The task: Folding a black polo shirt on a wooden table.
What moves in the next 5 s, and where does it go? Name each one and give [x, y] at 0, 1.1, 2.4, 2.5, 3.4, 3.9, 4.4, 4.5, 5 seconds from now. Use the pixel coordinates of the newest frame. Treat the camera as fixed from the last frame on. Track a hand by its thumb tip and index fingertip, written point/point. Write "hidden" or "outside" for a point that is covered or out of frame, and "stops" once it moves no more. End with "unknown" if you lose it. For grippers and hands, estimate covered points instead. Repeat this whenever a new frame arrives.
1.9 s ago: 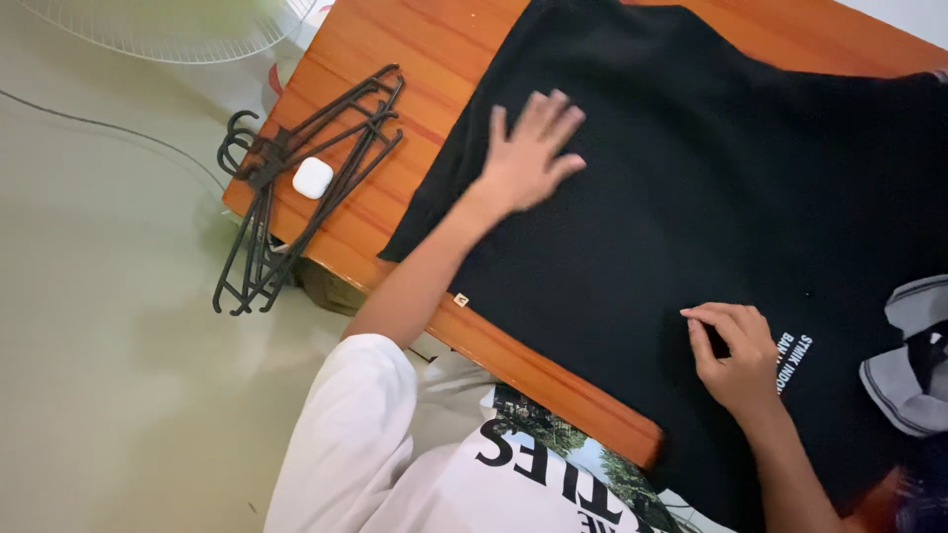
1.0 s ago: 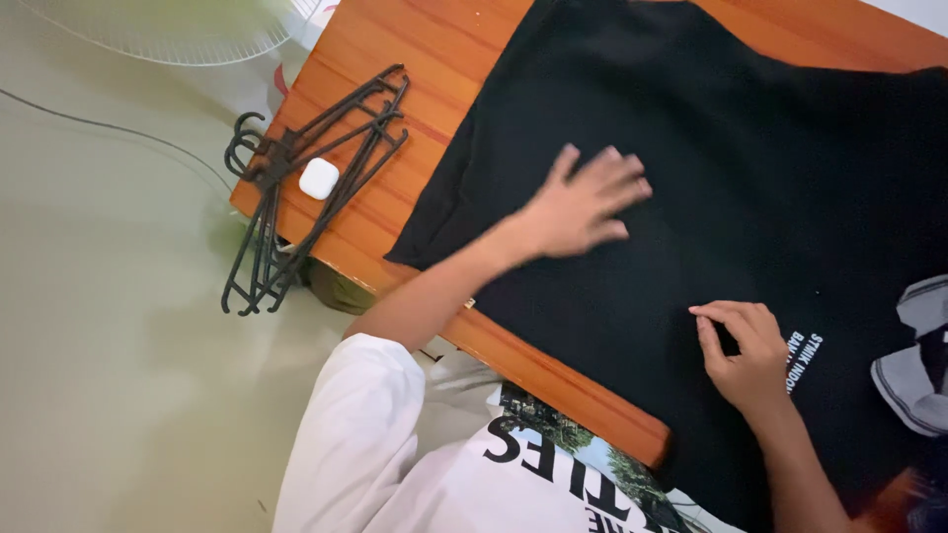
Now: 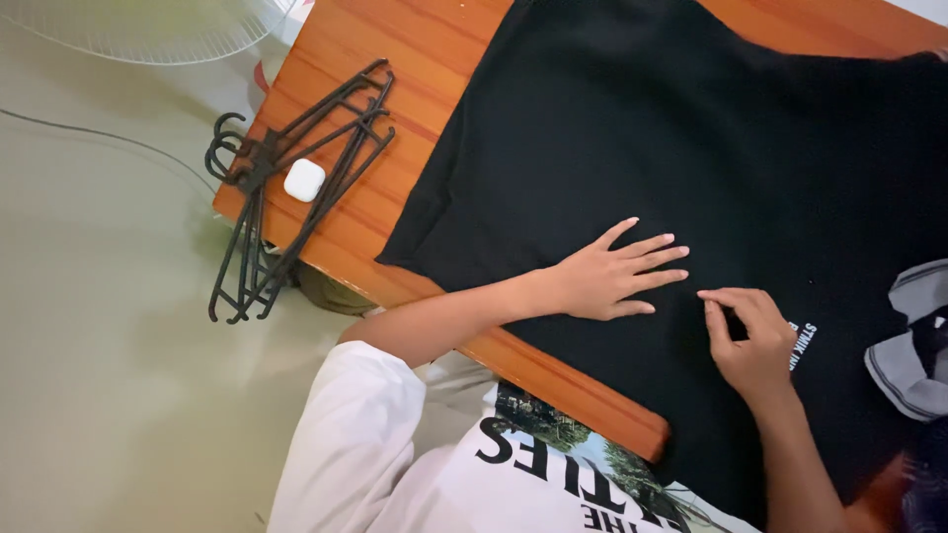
left hand: [649, 309]/[681, 273] [647, 309]/[681, 273] [646, 307]/[679, 273] [645, 307]/[680, 273] [564, 156]/[553, 102] [646, 369]/[685, 312] [603, 215]/[616, 160] [600, 216]/[614, 162] [587, 215]/[598, 162]
right hand: [713, 304]/[710, 294] [717, 302]/[716, 292] [716, 300]/[715, 291] [717, 301]/[715, 291] [704, 318]/[700, 310] [702, 313]/[709, 293] [725, 292]/[773, 250] [742, 287]/[809, 250] [665, 307]/[718, 261]

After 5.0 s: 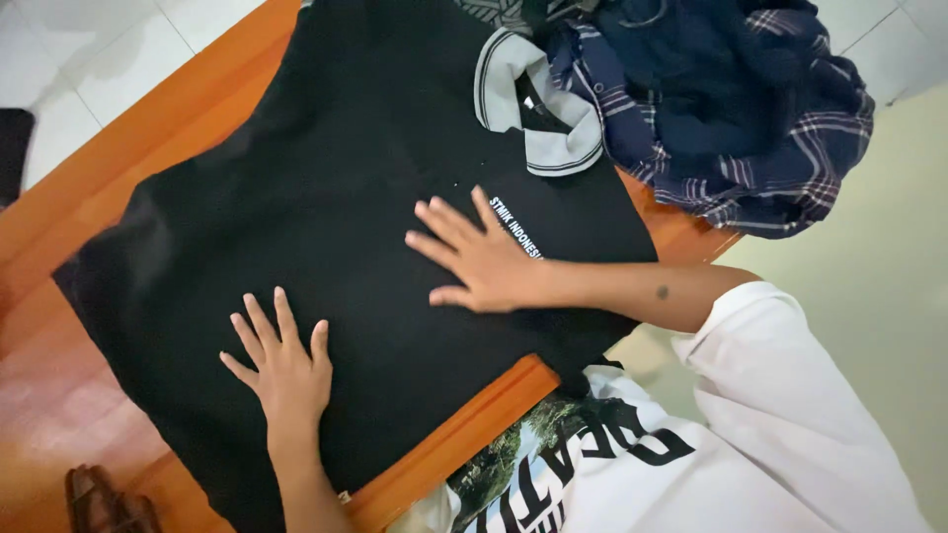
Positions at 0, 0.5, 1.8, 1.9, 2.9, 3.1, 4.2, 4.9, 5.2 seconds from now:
left hand: [323, 326]/[279, 295] [325, 323]/[280, 293] [323, 323]/[277, 293] [322, 320]/[278, 291] [323, 317]/[278, 289] [325, 319]/[279, 289] [327, 316]/[282, 287] [433, 333]/[393, 289] [350, 309]/[301, 279]
right hand: [434, 299]/[413, 237] [433, 312]/[410, 249] [440, 210]/[441, 144] [431, 281]/[416, 216] [441, 407]/[402, 362] [478, 242]/[467, 182] [426, 376]/[389, 327] [394, 262]/[362, 217] [397, 257]/[367, 214]

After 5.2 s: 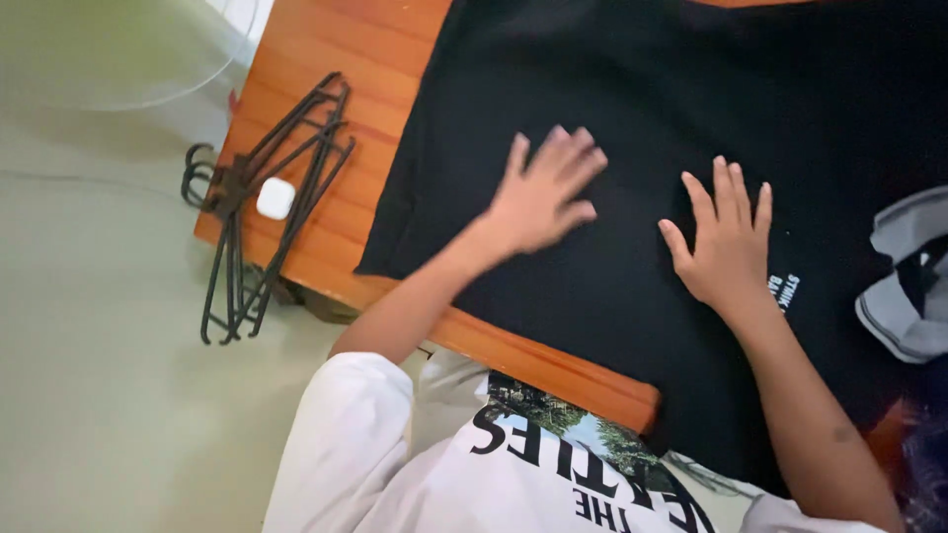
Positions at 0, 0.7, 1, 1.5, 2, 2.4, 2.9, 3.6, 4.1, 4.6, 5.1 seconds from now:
left hand: [589, 212]/[595, 155] [621, 281]/[645, 228] [530, 144]/[514, 93] [629, 305]/[657, 259] [571, 190]/[551, 126] [622, 276]/[641, 224] [595, 222]/[577, 148] [536, 144]/[500, 90] [615, 263]/[633, 210] [584, 209]/[572, 143] [544, 159]/[535, 107]
right hand: [668, 225]/[695, 175] [687, 225]/[680, 217] [678, 222]/[681, 215] [681, 230]/[677, 219] [681, 230]/[669, 224] [684, 233]/[670, 222] [686, 230]/[659, 229] [679, 232]/[664, 228] [678, 233]/[664, 228] [647, 251]/[635, 238] [548, 474]/[582, 449]

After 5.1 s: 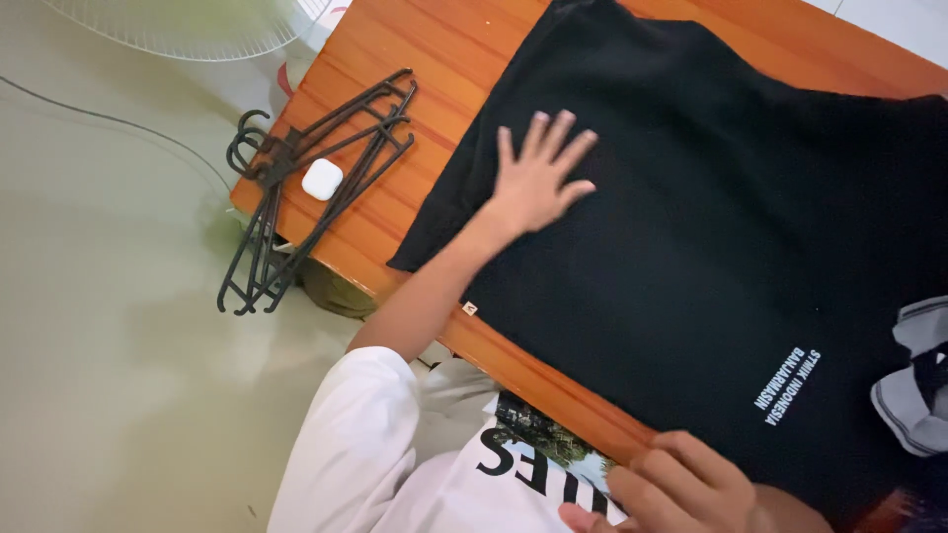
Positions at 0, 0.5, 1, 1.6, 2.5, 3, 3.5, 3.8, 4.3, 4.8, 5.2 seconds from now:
left hand: [591, 190]/[592, 139] [648, 315]/[677, 270] [602, 206]/[586, 145] [567, 159]/[554, 109] [561, 156]/[550, 109] [482, 148]/[462, 144] [476, 154]/[473, 151] [510, 132]/[486, 139] [501, 147]/[489, 132] [480, 180]/[460, 147] [416, 234]/[416, 195]
right hand: [567, 502]/[605, 482] [575, 492]/[615, 476] [605, 509]/[642, 496] [675, 284]/[689, 316] [680, 240]/[689, 263] stops

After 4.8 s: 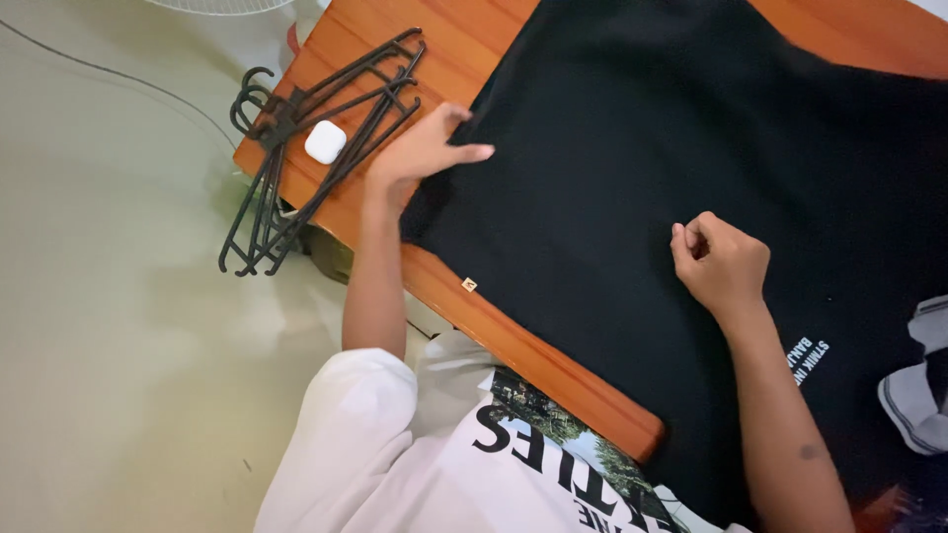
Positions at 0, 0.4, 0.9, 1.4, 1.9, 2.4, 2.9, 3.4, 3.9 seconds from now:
left hand: [486, 153]/[468, 118] [418, 206]/[419, 165] [593, 228]/[599, 183] [561, 151]/[550, 95] [662, 280]/[686, 218] [596, 174]/[594, 102] [589, 199]/[604, 146] [658, 288]/[682, 227] [564, 130]/[544, 76]
right hand: [680, 224]/[694, 249] [685, 225]/[696, 250] [707, 218]/[717, 241] [706, 211]/[713, 235] [719, 213]/[727, 235] [712, 218]/[721, 241] [709, 218]/[717, 243] [705, 222]/[714, 243] [698, 223]/[706, 244]

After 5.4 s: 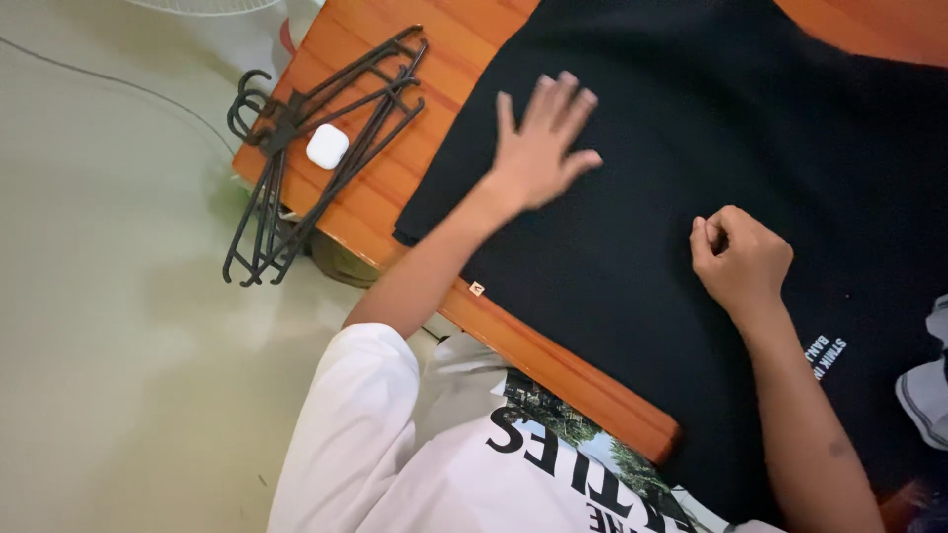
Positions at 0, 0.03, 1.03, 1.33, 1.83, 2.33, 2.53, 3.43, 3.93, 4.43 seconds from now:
left hand: [595, 161]/[589, 100] [581, 144]/[568, 85] [572, 135]/[545, 75] [645, 286]/[668, 220] [562, 128]/[538, 71] [640, 285]/[668, 221] [624, 218]/[634, 154] [628, 227]/[645, 169] [616, 197]/[622, 138] [630, 214]/[648, 161]

